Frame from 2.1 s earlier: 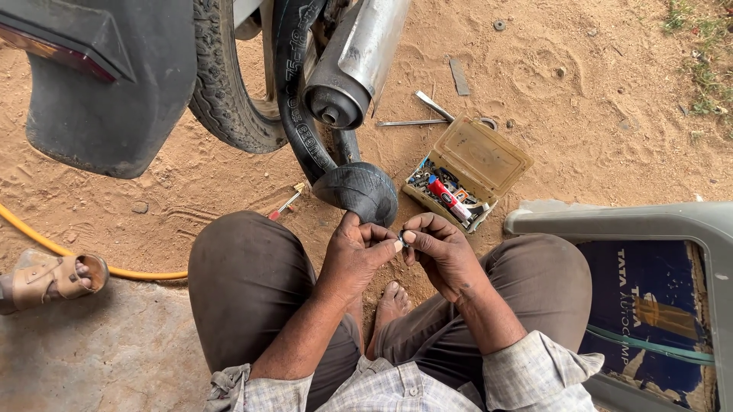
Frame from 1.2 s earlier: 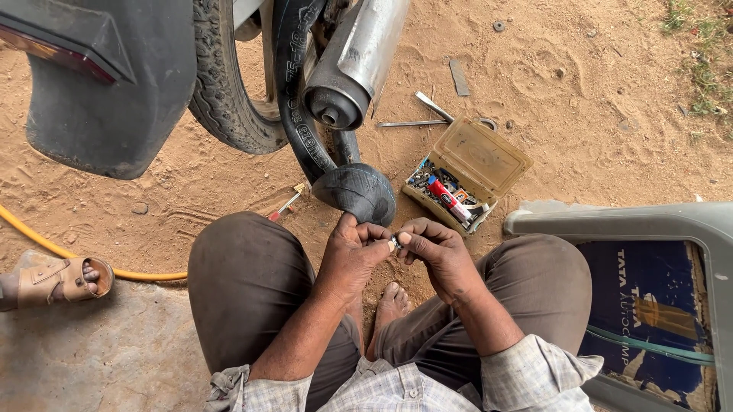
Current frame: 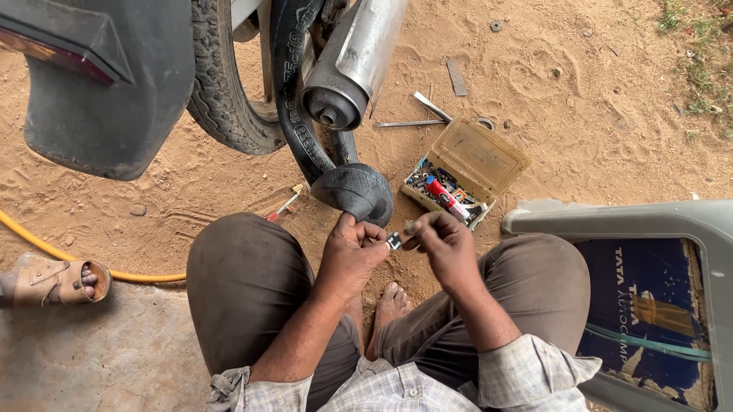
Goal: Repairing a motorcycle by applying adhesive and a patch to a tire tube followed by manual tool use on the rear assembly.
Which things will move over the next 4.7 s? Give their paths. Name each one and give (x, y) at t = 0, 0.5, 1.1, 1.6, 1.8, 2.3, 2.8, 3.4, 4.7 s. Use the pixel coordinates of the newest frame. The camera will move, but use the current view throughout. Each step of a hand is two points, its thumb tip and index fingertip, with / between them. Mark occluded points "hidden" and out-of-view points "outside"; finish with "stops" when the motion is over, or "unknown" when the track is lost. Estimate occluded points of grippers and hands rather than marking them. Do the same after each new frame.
right hand: (419, 222)/(415, 227) (583, 174)/(597, 160) (415, 239)/(404, 234) (422, 241)/(412, 238) (418, 244)/(415, 240) (418, 240)/(408, 234) (409, 242)/(399, 239) (409, 242)/(403, 242) (408, 240)/(407, 235)

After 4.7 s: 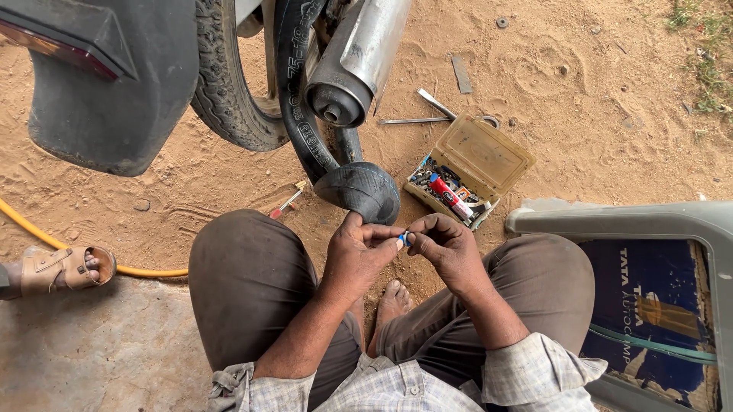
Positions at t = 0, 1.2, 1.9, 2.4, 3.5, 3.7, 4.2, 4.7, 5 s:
black rubber inner tube: (360, 191) (360, 197) (365, 210) (373, 215) (385, 212) (386, 211) (382, 218) (389, 228) (389, 228)
small black tire patch with blue backing: (405, 238) (434, 214) (410, 178) (410, 174) (430, 170) (434, 168) (466, 188) (447, 215) (449, 216)
left hand: (398, 239)/(380, 228) (378, 218)/(362, 215) (354, 211)/(362, 198) (350, 210)/(367, 197) (359, 208)/(379, 198) (374, 222)/(388, 213) (354, 214)/(376, 211) (363, 223)/(382, 239) (362, 228)/(376, 245)
right hand: (413, 237)/(412, 232) (447, 220)/(441, 209) (418, 185)/(418, 185) (417, 181)/(418, 179) (441, 177)/(438, 174) (445, 176)/(442, 174) (477, 194)/(476, 191) (460, 216)/(457, 211) (464, 217)/(459, 214)

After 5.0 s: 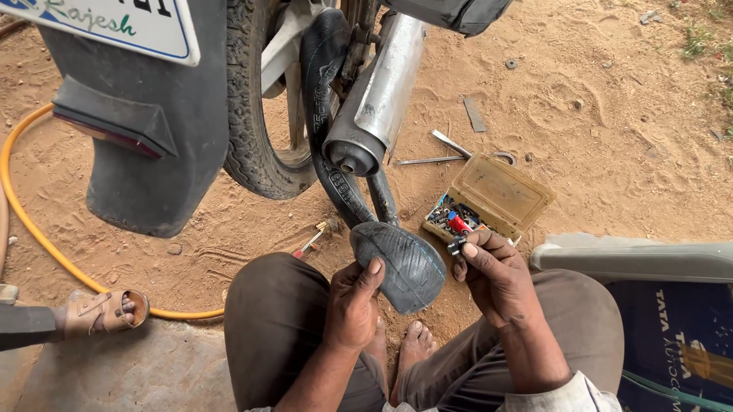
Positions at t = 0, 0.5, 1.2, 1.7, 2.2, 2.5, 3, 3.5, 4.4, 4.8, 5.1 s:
black rubber inner tube: (397, 262) (386, 248) stops
small black tire patch with blue backing: (456, 246) (415, 264) (409, 263) (403, 266) (428, 263) (417, 261) (406, 264) stops
left hand: (371, 263)/(386, 279) (373, 256)/(392, 265) (370, 257)/(386, 272) (367, 255)/(384, 272) (368, 250)/(379, 273) (368, 252)/(387, 262) stops
right hand: (470, 247)/(466, 244) (429, 271)/(428, 269) (420, 270)/(422, 271) (408, 279)/(415, 275) (439, 270)/(439, 269) (434, 264)/(430, 264) (422, 269)/(419, 268) (421, 267)/(420, 268) (413, 277)/(413, 273) (413, 276)/(413, 271) (417, 270)/(416, 269)

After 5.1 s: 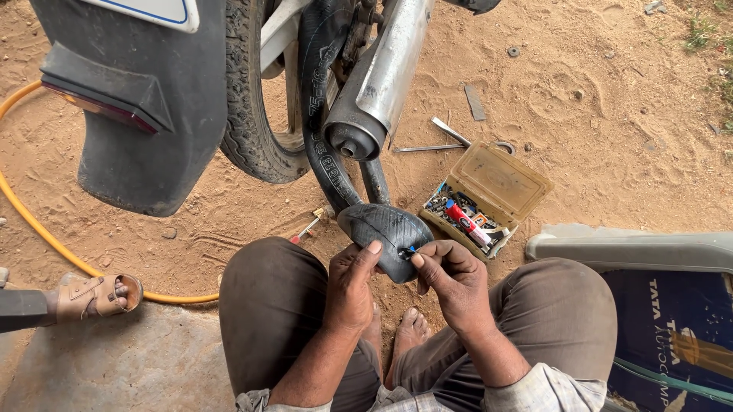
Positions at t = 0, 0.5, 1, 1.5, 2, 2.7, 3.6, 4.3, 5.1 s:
left hand: (372, 244)/(386, 255) (371, 244)/(387, 247) (374, 247)/(387, 258) (374, 248)/(386, 263) (370, 246)/(383, 259) (392, 259)/(397, 251) (393, 262)/(394, 246) (397, 263)/(397, 245) (386, 257)/(392, 251)

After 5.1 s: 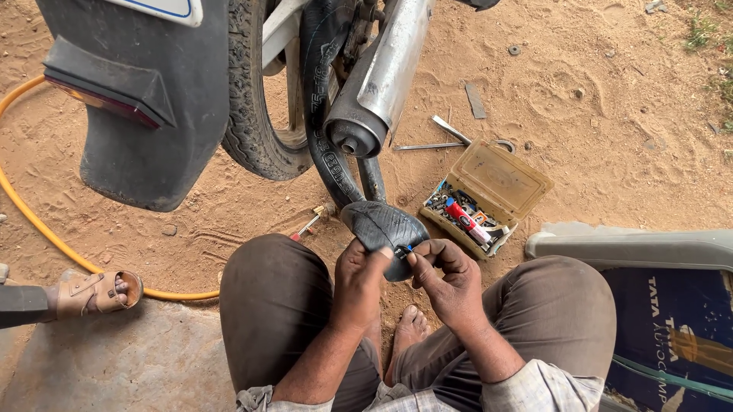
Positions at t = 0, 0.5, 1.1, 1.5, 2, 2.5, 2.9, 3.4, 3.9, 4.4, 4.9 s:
small black tire patch with blue backing: (403, 251) (403, 256) (392, 293) (422, 248) (404, 251) stops
left hand: (387, 254)/(393, 248) (370, 234)/(387, 244) (359, 231)/(382, 225) (365, 234)/(385, 230) (368, 236)/(387, 241) (368, 237)/(387, 238) (368, 237)/(388, 240) (384, 252)/(390, 246) (383, 253)/(389, 247) (395, 258)/(395, 240) (390, 250)/(393, 243)
right hand: (412, 260)/(415, 257) (407, 267)/(412, 267) (402, 296)/(405, 295) (436, 251)/(433, 251) (420, 255)/(418, 258) (418, 254)/(416, 257) (417, 254)/(416, 257) (409, 263)/(411, 266) (407, 264)/(411, 265) (412, 259)/(413, 255) (411, 259)/(417, 252)

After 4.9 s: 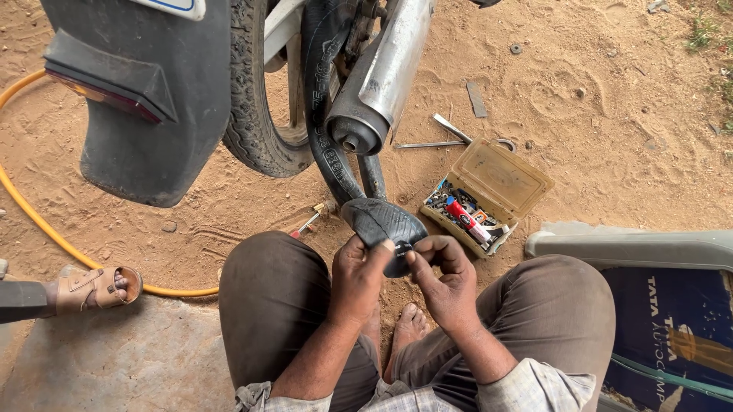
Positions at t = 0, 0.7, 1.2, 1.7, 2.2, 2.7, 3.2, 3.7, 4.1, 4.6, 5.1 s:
left hand: (389, 248)/(393, 242) (387, 239)/(392, 266) (388, 240)/(396, 265) (386, 240)/(393, 263) (386, 241)/(395, 239) (389, 247)/(390, 234) (392, 252)/(389, 229) (389, 251)/(392, 235) (387, 250)/(395, 241) stops
right hand: (410, 258)/(416, 250) (410, 251)/(434, 227) (409, 251)/(434, 227) (407, 253)/(433, 225) (435, 238)/(435, 222) (423, 240)/(415, 242) (422, 241)/(414, 245) (422, 243)/(415, 247) (422, 244)/(414, 247) (424, 244)/(416, 248) (426, 242)/(420, 248)

